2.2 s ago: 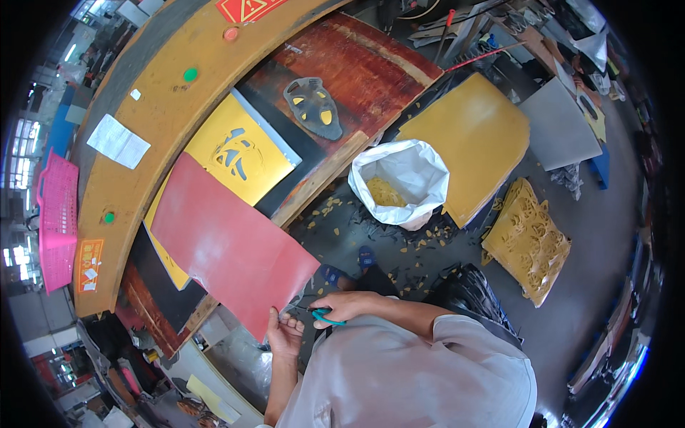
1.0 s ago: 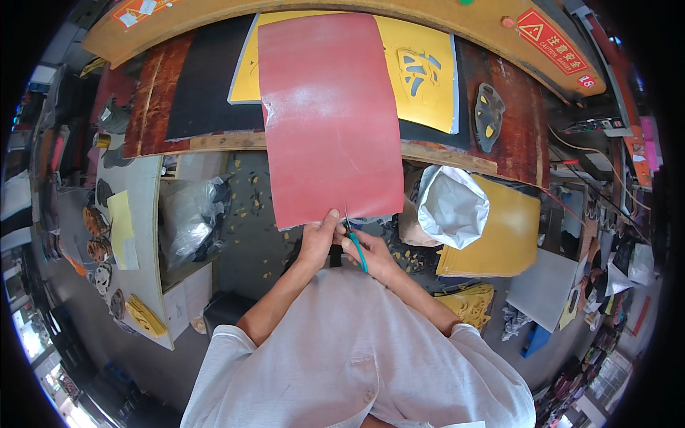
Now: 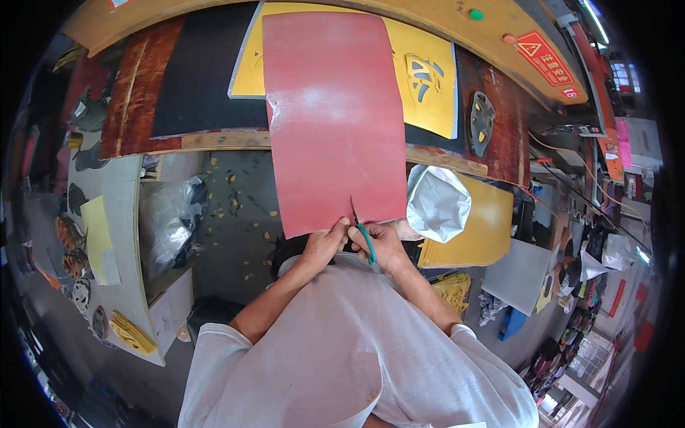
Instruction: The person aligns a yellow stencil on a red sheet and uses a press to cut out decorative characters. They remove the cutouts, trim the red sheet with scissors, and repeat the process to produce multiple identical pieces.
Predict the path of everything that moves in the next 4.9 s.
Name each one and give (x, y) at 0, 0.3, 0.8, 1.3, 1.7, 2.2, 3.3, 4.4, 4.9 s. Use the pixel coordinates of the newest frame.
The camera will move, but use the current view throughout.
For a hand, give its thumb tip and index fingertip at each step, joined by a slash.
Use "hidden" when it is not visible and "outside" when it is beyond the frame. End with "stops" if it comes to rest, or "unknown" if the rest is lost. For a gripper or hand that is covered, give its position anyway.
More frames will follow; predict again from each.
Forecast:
teal-handled scissors: (362, 231) (369, 229) (365, 227) (359, 213) (356, 199) (353, 182) (336, 119) (327, 106) (321, 102)
red sheet: (337, 120) (338, 119) (336, 118) (333, 115) (334, 114) (330, 117) (317, 110) (308, 81) (307, 83)
left hand: (345, 218)/(347, 232) (347, 218)/(349, 234) (349, 223)/(349, 239) (349, 223)/(354, 234) (349, 224)/(352, 235) (342, 232)/(343, 242) (324, 246)/(325, 243) (325, 127)/(290, 103) (319, 129)/(292, 107)
right hand: (350, 226)/(353, 241) (357, 226)/(369, 243) (357, 232)/(353, 225) (348, 213)/(345, 207) (345, 195)/(343, 195) (341, 181)/(340, 177) (326, 114)/(332, 126) (322, 97)/(322, 108) (312, 99)/(313, 104)

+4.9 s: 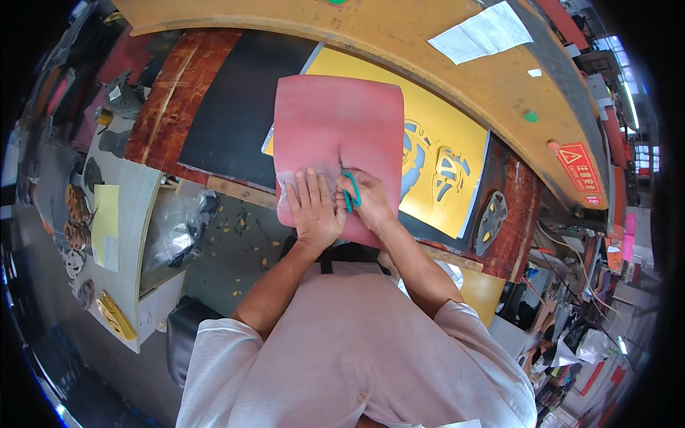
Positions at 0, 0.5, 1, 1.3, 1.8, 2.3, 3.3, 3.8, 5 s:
teal-handled scissors: (347, 182) (347, 172) (345, 147) (349, 125) (349, 92) (353, 80) (484, 261) (564, 83) hidden
red sheet: (339, 150) (342, 149) (340, 153) (343, 158) (348, 155) (346, 155) (356, 163) (356, 163) (370, 162)
red strip with whitish patch: hidden hidden hidden hidden hidden hidden (306, 134) (298, 155) (274, 235)
left hand: (339, 203)/(319, 176) (343, 209)/(324, 177) (344, 209)/(325, 176) (345, 210)/(327, 178) (347, 211)/(329, 180) (347, 211)/(329, 180) (327, 205)/(310, 175) (293, 191)/(266, 174) (215, 248)/(235, 221)
right hand: (340, 178)/(340, 180) (342, 166)/(343, 168) (344, 140)/(343, 147) (344, 113)/(346, 122) (342, 79)/(346, 90) (341, 71)/(343, 77) (493, 252)/(478, 246) (571, 84)/(569, 84) (398, 203)/(401, 198)

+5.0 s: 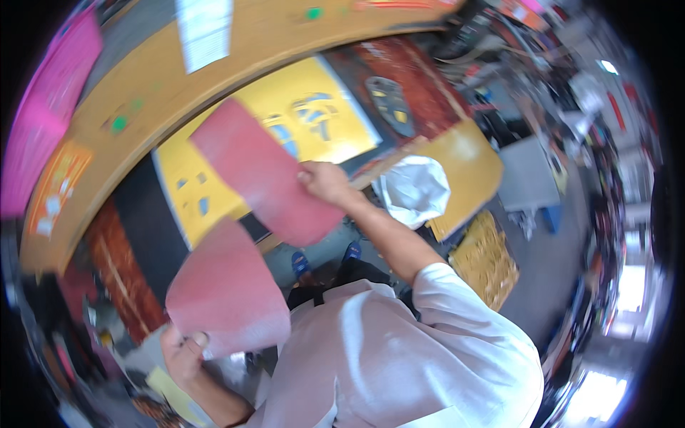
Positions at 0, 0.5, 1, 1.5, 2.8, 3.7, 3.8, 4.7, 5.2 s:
red sheet: (262, 173) (252, 177) (252, 177) (252, 177) (252, 177) (256, 174) (253, 182) (339, 199) (255, 235)
red strip with whitish patch: (227, 294) (420, 247) (481, 202) (430, 16) outside hidden hidden hidden hidden
left hand: (202, 338)/(198, 310) (435, 227)/(435, 222) (452, 194)/(442, 184) outside outside (258, 221)/(267, 225) (246, 227)/(255, 230) (275, 257)/(279, 255) (268, 241)/(294, 233)
right hand: (304, 177)/(305, 170) (453, 246)/(426, 237) (499, 178)/(498, 155) (497, 64)/(465, 25) outside (290, 184)/(297, 175) (286, 184)/(296, 174) (362, 216)/(355, 201) (266, 242)/(244, 223)

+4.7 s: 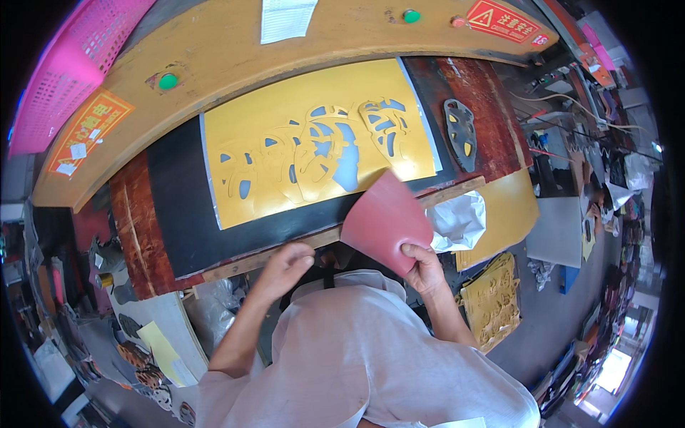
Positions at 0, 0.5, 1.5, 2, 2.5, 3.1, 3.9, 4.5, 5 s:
red sheet: (387, 223) (296, 245) (336, 241) (349, 237) (348, 234) (351, 226) stops
yellow sheet with cutouts: (316, 144) (316, 144) (316, 144) (316, 144) (316, 144) (321, 149) (315, 148) (319, 156) (322, 166)
left hand: (306, 261)/(310, 258) (303, 243)/(330, 240) (260, 270)/(282, 260) (263, 281)/(265, 278) (226, 269)/(228, 273) (210, 207)/(217, 219) (211, 197)/(208, 217) (224, 202)/(220, 218) (213, 225)/(217, 229)
right hand: (405, 248)/(402, 228) (314, 272)/(292, 241) (417, 242)/(416, 233) (436, 233)/(437, 224) (459, 218)/(453, 216) (435, 152)/(441, 162) (439, 136)/(443, 152) (430, 145)/(433, 156) (456, 173)/(465, 169)

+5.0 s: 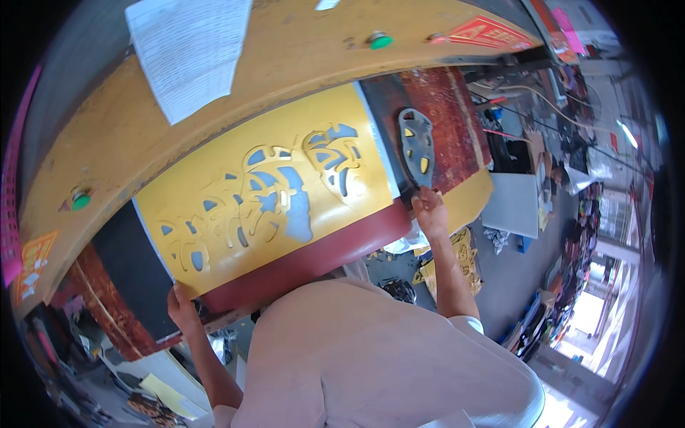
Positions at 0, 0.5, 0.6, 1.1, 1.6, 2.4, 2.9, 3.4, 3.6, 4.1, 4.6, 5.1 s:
red sheet: (316, 260) (316, 260) (316, 260) (316, 260) (316, 260) (310, 261) (311, 252) (308, 253) (307, 253) (306, 248) stops
yellow sheet with cutouts: (268, 193) (260, 183) (260, 179) (264, 190) (264, 196) (264, 195) (262, 191) (267, 190) (266, 188) (269, 191) (265, 190) (261, 181)
metal cutting die: (416, 147) (415, 129) (431, 123) (443, 130) stops
left hand: (175, 286)/(179, 284) (171, 281)/(174, 279) (169, 279)/(173, 277) (165, 260)/(163, 268) (169, 255)/(172, 272) (137, 259)/(153, 251) (135, 255)/(153, 249) (139, 255)/(155, 251) (138, 255)/(154, 248) (140, 264)/(160, 275) (173, 281)/(171, 274) (201, 276)/(193, 273)
right hand: (413, 194)/(422, 185) (406, 148)/(423, 126) (421, 141)/(435, 120) (392, 168)/(393, 169) (386, 164)/(388, 169) (399, 199)/(400, 197) (393, 172)/(388, 177) (395, 181)/(390, 183) (394, 190)/(390, 188) (434, 166)/(431, 163) (398, 158)/(399, 156) (407, 143)/(408, 141)

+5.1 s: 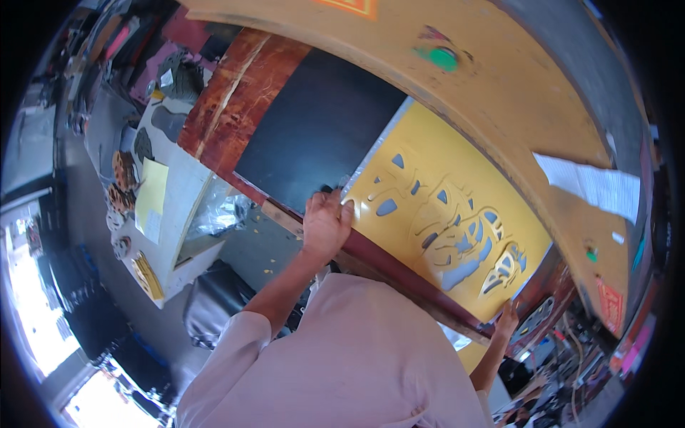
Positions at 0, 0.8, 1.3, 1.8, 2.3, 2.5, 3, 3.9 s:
yellow sheet with cutouts: (449, 214) (454, 217) (449, 222) (457, 227) (468, 235) (469, 231) (461, 226) (456, 225)
left hand: (350, 205)/(342, 191) (361, 222)/(348, 204) (351, 209)/(345, 183) (334, 213)/(333, 188) (390, 259)/(397, 239) (363, 209)/(354, 187) (358, 198)/(335, 181) (333, 201)/(318, 194)
right hand: (512, 299)/(510, 298) (529, 297)/(515, 306) (507, 300)/(505, 301) (490, 309)/(496, 307) (490, 309)/(501, 303) (490, 307)/(496, 302) (491, 295)/(499, 294) (482, 307)/(497, 308)

